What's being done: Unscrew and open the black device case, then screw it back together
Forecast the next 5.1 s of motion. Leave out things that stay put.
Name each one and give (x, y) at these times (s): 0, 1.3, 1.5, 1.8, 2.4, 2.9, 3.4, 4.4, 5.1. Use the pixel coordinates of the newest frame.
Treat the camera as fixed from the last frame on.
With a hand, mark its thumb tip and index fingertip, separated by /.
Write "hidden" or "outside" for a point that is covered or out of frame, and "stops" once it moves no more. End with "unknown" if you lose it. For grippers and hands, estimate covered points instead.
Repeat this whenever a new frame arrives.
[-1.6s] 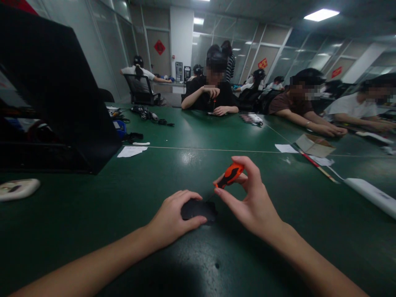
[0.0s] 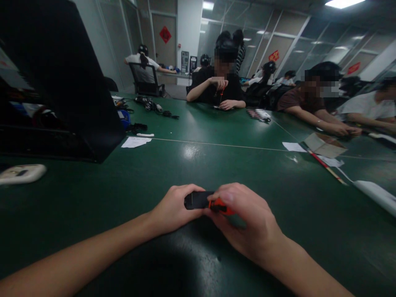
orange and black screwdriver: hidden (231, 189) (231, 191) (231, 187) (260, 201) (263, 201) (264, 200) (263, 200) (246, 200)

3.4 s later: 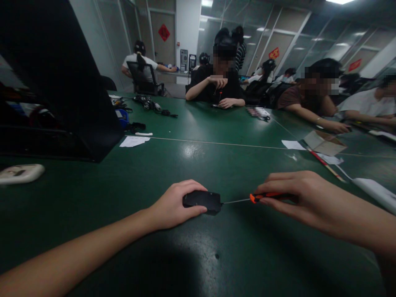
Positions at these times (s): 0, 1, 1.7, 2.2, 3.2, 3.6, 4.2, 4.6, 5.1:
orange and black screwdriver: (261, 197) (259, 198) (244, 198) (222, 193) (237, 183) (235, 183) (220, 192) (217, 190) (213, 189)
right hand: (264, 199)/(251, 201) (254, 199)/(248, 200) (237, 202)/(241, 206) (222, 197)/(219, 188) (237, 186)/(230, 183) (236, 186)/(228, 183) (223, 195)/(213, 188) (219, 193)/(212, 186) (215, 190)/(207, 186)

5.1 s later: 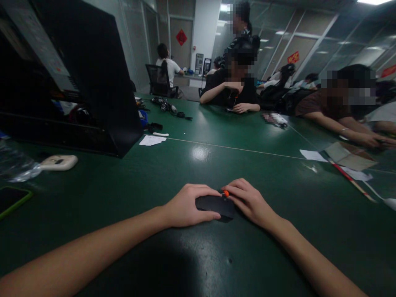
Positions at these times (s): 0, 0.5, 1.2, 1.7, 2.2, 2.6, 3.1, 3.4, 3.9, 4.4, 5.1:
orange and black screwdriver: (228, 195) (239, 188) (244, 191) stops
black case body with green circuit board: (215, 210) (212, 207) (213, 208) (238, 191) (239, 190) (234, 193) (232, 195) (232, 196) (232, 205) (233, 200) (218, 206)
flat black case lid: (215, 205) (204, 171) (190, 169) (197, 172) (208, 183) (220, 193) (220, 194) (220, 195) (230, 204) (229, 197) (216, 202)
left hand: (220, 219)/(224, 197) (201, 170)/(208, 174) (185, 162)/(201, 163) (191, 166)/(205, 165) (206, 181)/(215, 177) (219, 203)/(221, 185) (222, 202)/(225, 183) (224, 205)/(224, 184) (224, 206)/(225, 181) (220, 205)/(224, 187) (218, 214)/(219, 195)
right hand: (230, 196)/(222, 190) (239, 191)/(234, 184) (214, 225)/(218, 196) (249, 184)/(236, 177) (248, 184)/(235, 180) (227, 202)/(233, 178) (227, 201)/(231, 177) (228, 201)/(231, 178) (233, 194)/(226, 181) (235, 187)/(230, 178) (223, 199)/(227, 196)

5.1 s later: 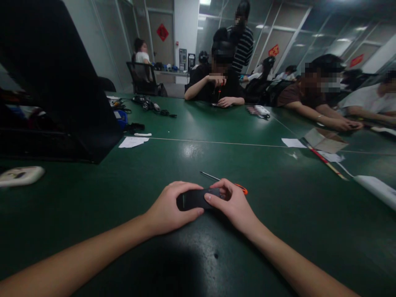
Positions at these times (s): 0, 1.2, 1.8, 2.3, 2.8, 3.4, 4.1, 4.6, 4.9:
orange and black screwdriver: (229, 182) (235, 170) (236, 177) (236, 171) (226, 174) (219, 166) (226, 172) (226, 179) (229, 175)
left hand: (202, 210)/(203, 190) (209, 213)/(210, 196) (210, 212)/(211, 196) (210, 213)/(212, 195) (209, 213)/(212, 195) (206, 209)/(209, 193) stops
right hand: (205, 195)/(211, 190) (235, 171)/(238, 160) (237, 172)/(243, 152) (237, 164)/(246, 147) (221, 177)/(222, 150) (207, 168)/(215, 157) (228, 162)/(216, 159) (226, 171)/(213, 166) (227, 176)/(214, 161)

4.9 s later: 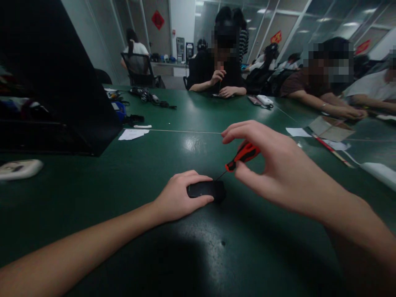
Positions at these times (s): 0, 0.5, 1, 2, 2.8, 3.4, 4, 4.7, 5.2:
orange and black screwdriver: (238, 159) (239, 170) (245, 171) (261, 149) (242, 146) (247, 154) (247, 162) (264, 165) (278, 154)
black case body with green circuit board: (207, 193) (205, 194) (205, 199) (227, 185) (223, 180) stops
flat black case lid: (206, 189) (205, 190) (204, 195) (226, 181) (222, 177) stops
left hand: (212, 197)/(213, 182) (210, 199)/(212, 183) (211, 204)/(212, 186) (234, 189)/(232, 175) (230, 185)/(227, 172) stops
right hand: (236, 161)/(222, 145) (238, 175)/(228, 171) (243, 174)/(234, 168) (253, 153)/(247, 144) (240, 153)/(240, 124) (249, 157)/(235, 149) (252, 165)/(235, 162) (265, 162)/(262, 172) (275, 154)/(273, 161)

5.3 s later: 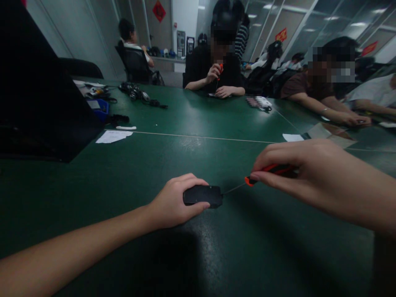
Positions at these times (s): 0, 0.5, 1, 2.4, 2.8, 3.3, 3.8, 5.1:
orange and black screwdriver: (259, 177) (255, 173) (253, 181) (233, 177) (223, 178) (221, 180) (218, 178) (217, 179)
black case body with green circuit board: (204, 199) (204, 198) (204, 198) (202, 195) (201, 195) (194, 197) (194, 195) (198, 193)
flat black case lid: (203, 194) (204, 193) (204, 193) (201, 189) (201, 189) (193, 190) (193, 190) (197, 188)
left hand: (208, 204)/(210, 188) (207, 204)/(208, 188) (208, 204)/(209, 187) (207, 200)/(208, 184) (207, 201)/(209, 183) (192, 202)/(196, 183) stops
right hand: (253, 176)/(254, 181) (245, 163)/(263, 173) (241, 163)/(261, 184) (233, 162)/(233, 179) (222, 181)/(222, 174) (221, 180)/(220, 177) (220, 178)/(216, 175) (209, 202)/(207, 170)

